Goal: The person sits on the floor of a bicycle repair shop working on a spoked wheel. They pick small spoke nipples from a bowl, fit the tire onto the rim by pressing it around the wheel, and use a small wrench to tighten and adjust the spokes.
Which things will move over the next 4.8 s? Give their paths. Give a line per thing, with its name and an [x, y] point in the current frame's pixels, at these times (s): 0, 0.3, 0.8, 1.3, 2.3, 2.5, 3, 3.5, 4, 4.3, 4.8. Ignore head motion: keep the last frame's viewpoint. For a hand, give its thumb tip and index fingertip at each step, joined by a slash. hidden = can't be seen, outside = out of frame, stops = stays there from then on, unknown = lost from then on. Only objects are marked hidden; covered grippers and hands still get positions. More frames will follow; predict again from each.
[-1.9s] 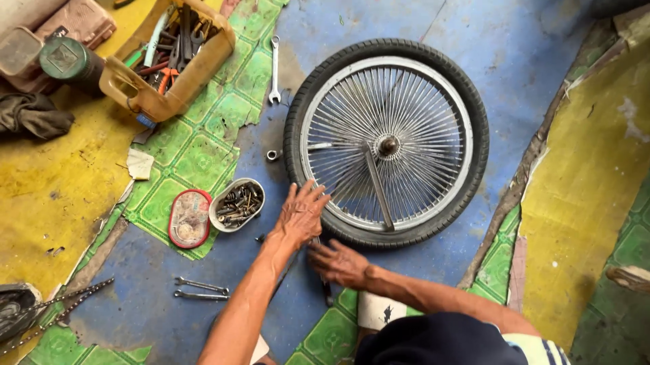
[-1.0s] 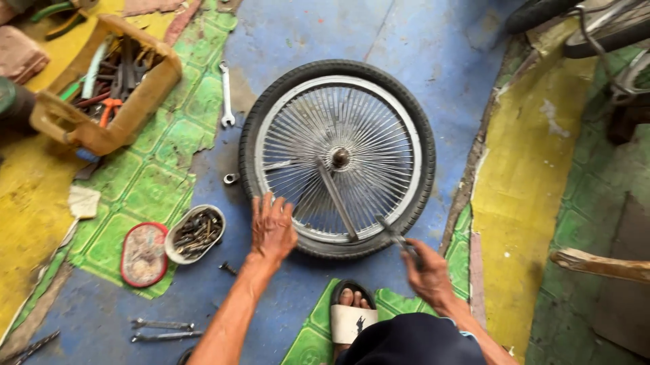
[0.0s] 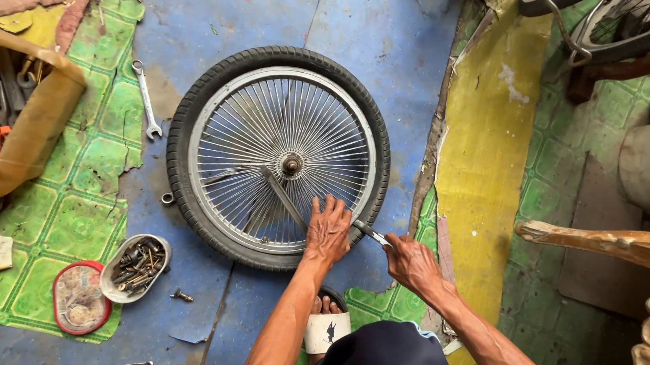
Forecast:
shiny steel tire lever: [384, 241] [381, 238] [381, 229] [360, 181] [381, 257] [378, 255] [374, 257] [375, 256] [369, 241] [333, 209] [351, 186]
left hand: [344, 239]/[343, 214] [345, 234]/[343, 214] [349, 238]/[343, 217] [339, 256]/[336, 220] [314, 257]/[308, 234] [331, 242]/[332, 223] [333, 233]/[336, 221] [331, 235]/[338, 220] [329, 261]/[324, 222] [320, 246]/[321, 219] [316, 257]/[320, 228]
right hand: [384, 246]/[386, 238] [381, 242]/[379, 228] [401, 242]/[391, 226] [348, 164]/[351, 148] [396, 275]/[397, 264] [396, 273]/[393, 259] [388, 274]/[386, 258] [380, 268]/[377, 245] [384, 255]/[386, 246] [327, 216]/[330, 206] [340, 154]/[354, 163]

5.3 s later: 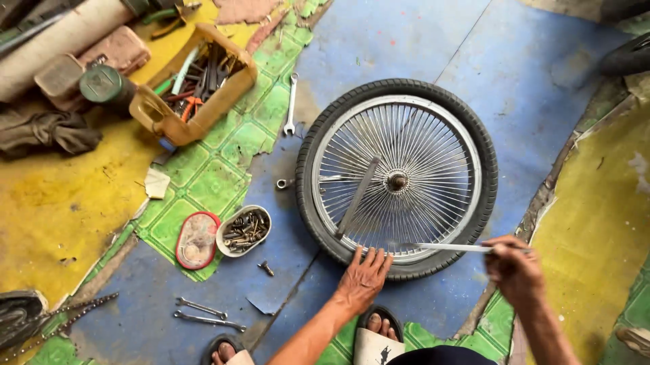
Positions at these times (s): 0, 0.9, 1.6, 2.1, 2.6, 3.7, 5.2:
shiny steel tire lever: [462, 247] [340, 298] [309, 290] stops
dull flat steel tire lever: [357, 198] [357, 198] [357, 198] [357, 198] [357, 198] [357, 198] [488, 274]
left hand: [374, 282]/[388, 254] [330, 234]/[332, 222] [368, 275]/[371, 250] [399, 250]/[420, 219] [396, 256]/[417, 227] [311, 227]/[311, 208] [431, 256]/[424, 234]
right hand: [498, 242]/[485, 240] [354, 303]/[363, 316] [385, 282]/[389, 253] [386, 282]/[389, 249] [385, 286]/[386, 252] [341, 242]/[334, 228] [481, 279]/[478, 264]

